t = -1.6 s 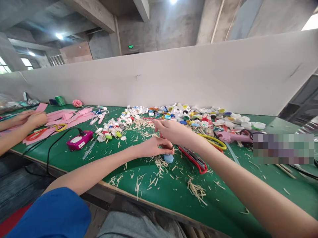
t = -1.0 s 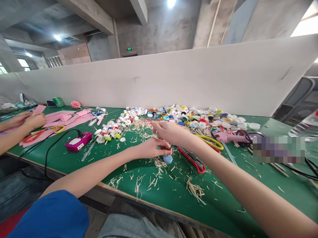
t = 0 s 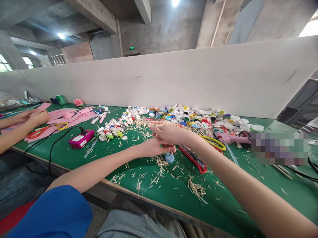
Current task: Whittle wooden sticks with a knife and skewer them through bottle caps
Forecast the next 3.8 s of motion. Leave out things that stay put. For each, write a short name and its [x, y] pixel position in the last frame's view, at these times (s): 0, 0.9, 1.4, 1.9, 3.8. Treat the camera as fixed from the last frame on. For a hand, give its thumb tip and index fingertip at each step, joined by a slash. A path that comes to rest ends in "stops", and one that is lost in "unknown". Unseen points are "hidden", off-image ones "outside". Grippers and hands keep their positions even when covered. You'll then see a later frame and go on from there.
light blue bottle cap: [169, 157] [169, 158] [169, 158] [169, 156] [156, 141]
left hand: [174, 150]/[173, 152] [174, 147]/[173, 151] [174, 148]/[172, 153] [178, 162]/[176, 160] [160, 141]/[157, 141]
right hand: [153, 132]/[153, 137] [144, 135]/[154, 145] unknown

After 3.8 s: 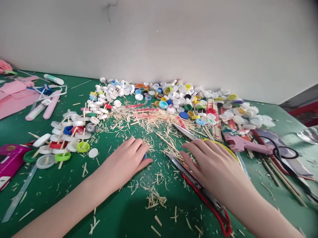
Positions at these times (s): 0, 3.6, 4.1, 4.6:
light blue bottle cap: [145, 157] [150, 165] [149, 163] [158, 178]
wooden stick: hidden [163, 170] [162, 168] [163, 179]
left hand: [151, 161]/[146, 154] [148, 170]/[157, 161] [148, 170]/[157, 161] [157, 186]/[167, 173]
right hand: [184, 155]/[184, 151] [179, 182]/[173, 179] [173, 180]/[172, 178] [168, 185]/[170, 187]

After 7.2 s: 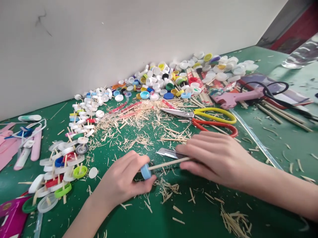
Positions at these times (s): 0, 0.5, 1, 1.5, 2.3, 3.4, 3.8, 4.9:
light blue bottle cap: [146, 172] [134, 151] [127, 145] [129, 143] [145, 153] [147, 153] [146, 154] [152, 149]
wooden stick: [170, 163] [153, 134] [143, 124] [131, 115] [161, 124] [163, 123] [162, 124] [176, 137]
scissors with yellow and red handles: [199, 117] [200, 116] [203, 107] [191, 137] [185, 154] [187, 153] stops
left hand: [151, 174]/[150, 165] [139, 153]/[136, 146] [132, 147]/[129, 138] [129, 142]/[136, 138] [151, 155]/[154, 149] [148, 155]/[153, 147] [149, 154]/[153, 148] [157, 173]/[133, 135]
right hand: [181, 162]/[181, 153] [208, 125]/[210, 122] [205, 118]/[215, 113] [186, 152]/[190, 132] [181, 177]/[182, 144] [180, 175]/[181, 146] [179, 174]/[179, 146] [185, 152]/[187, 141]

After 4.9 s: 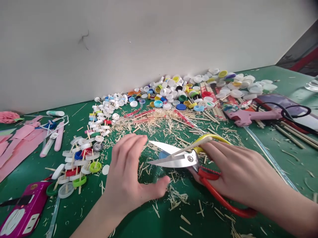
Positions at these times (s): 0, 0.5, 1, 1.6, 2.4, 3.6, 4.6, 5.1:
light blue bottle cap: [163, 155] hidden hidden [162, 125] [156, 145] [161, 145] [163, 131] [164, 125]
wooden stick: [189, 147] [173, 145] [164, 135] [182, 105] [182, 120] [180, 123] [165, 142] [189, 104]
scissors with yellow and red handles: [200, 163] [191, 161] [181, 155] [193, 131] [190, 148] [192, 146] [188, 159] [195, 131]
left hand: [171, 178]/[152, 140] [188, 161]/[158, 153] [174, 149]/[152, 149] [151, 127]/[141, 118] [165, 147]/[169, 150] [160, 159]/[154, 147] [173, 149]/[154, 152] [163, 132]/[155, 122]
right hand: [197, 163]/[199, 153] [198, 163]/[195, 159] [186, 156]/[186, 154] [179, 140]/[197, 139] [178, 154]/[187, 146] [186, 148]/[193, 144] [189, 157]/[188, 153] [184, 136]/[195, 134]

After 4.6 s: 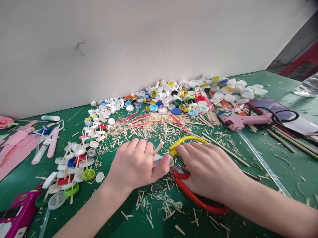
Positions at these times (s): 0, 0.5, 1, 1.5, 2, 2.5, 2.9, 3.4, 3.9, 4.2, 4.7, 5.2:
light blue bottle cap: [157, 137] [158, 131] [151, 152] [155, 163] [156, 149] [158, 143] [159, 138] [160, 133] [151, 137] [132, 128] [154, 146] [157, 150]
wooden stick: [158, 148] [182, 110] [173, 129] [173, 138] [171, 126] [158, 145] [156, 143] [178, 108] [156, 112] [143, 115] [174, 142] [172, 152]
scissors with yellow and red handles: [180, 165] [189, 136] [182, 155] [184, 163] [185, 148] [182, 163] [181, 165] [190, 136] [183, 144] [197, 137] [193, 137] [193, 137]
left hand: [165, 155]/[147, 159] [156, 138]/[149, 127] [164, 153]/[160, 146] [168, 173]/[166, 171] [152, 154]/[147, 129] [174, 158]/[151, 156] [166, 153]/[150, 155] [153, 137]/[140, 126] [152, 136]/[152, 129] [138, 129]/[135, 126] [158, 148]/[159, 139] [165, 153]/[161, 146]
right hand: [182, 163]/[182, 158] [177, 141]/[188, 139] [171, 168]/[176, 147] [184, 162]/[184, 159] [184, 150]/[184, 144] [188, 161]/[185, 158] [189, 164]/[186, 162] [179, 145]/[190, 139] [171, 162]/[180, 136] [188, 148]/[196, 137] [193, 151]/[188, 135] [185, 156]/[185, 157]

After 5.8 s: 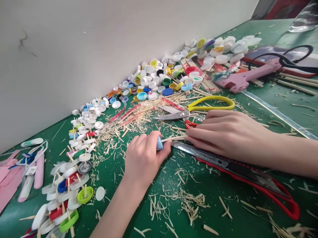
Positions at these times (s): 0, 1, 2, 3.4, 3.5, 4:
light blue bottle cap: [160, 143] [159, 141] [158, 135] [124, 128] [124, 127] [135, 128]
wooden stick: [175, 138] [178, 138] [177, 138] [182, 133] [181, 129] [184, 128]
left hand: [170, 142]/[160, 139] [166, 139]/[161, 134] [160, 137]/[160, 128] [131, 128]/[127, 124] [133, 128]/[128, 124] [143, 132]/[139, 122]
right hand: [191, 141]/[191, 140] [192, 142]/[192, 142] [194, 141]/[190, 142] [198, 138]/[192, 135] [197, 136]/[188, 129] [197, 135]/[186, 128]

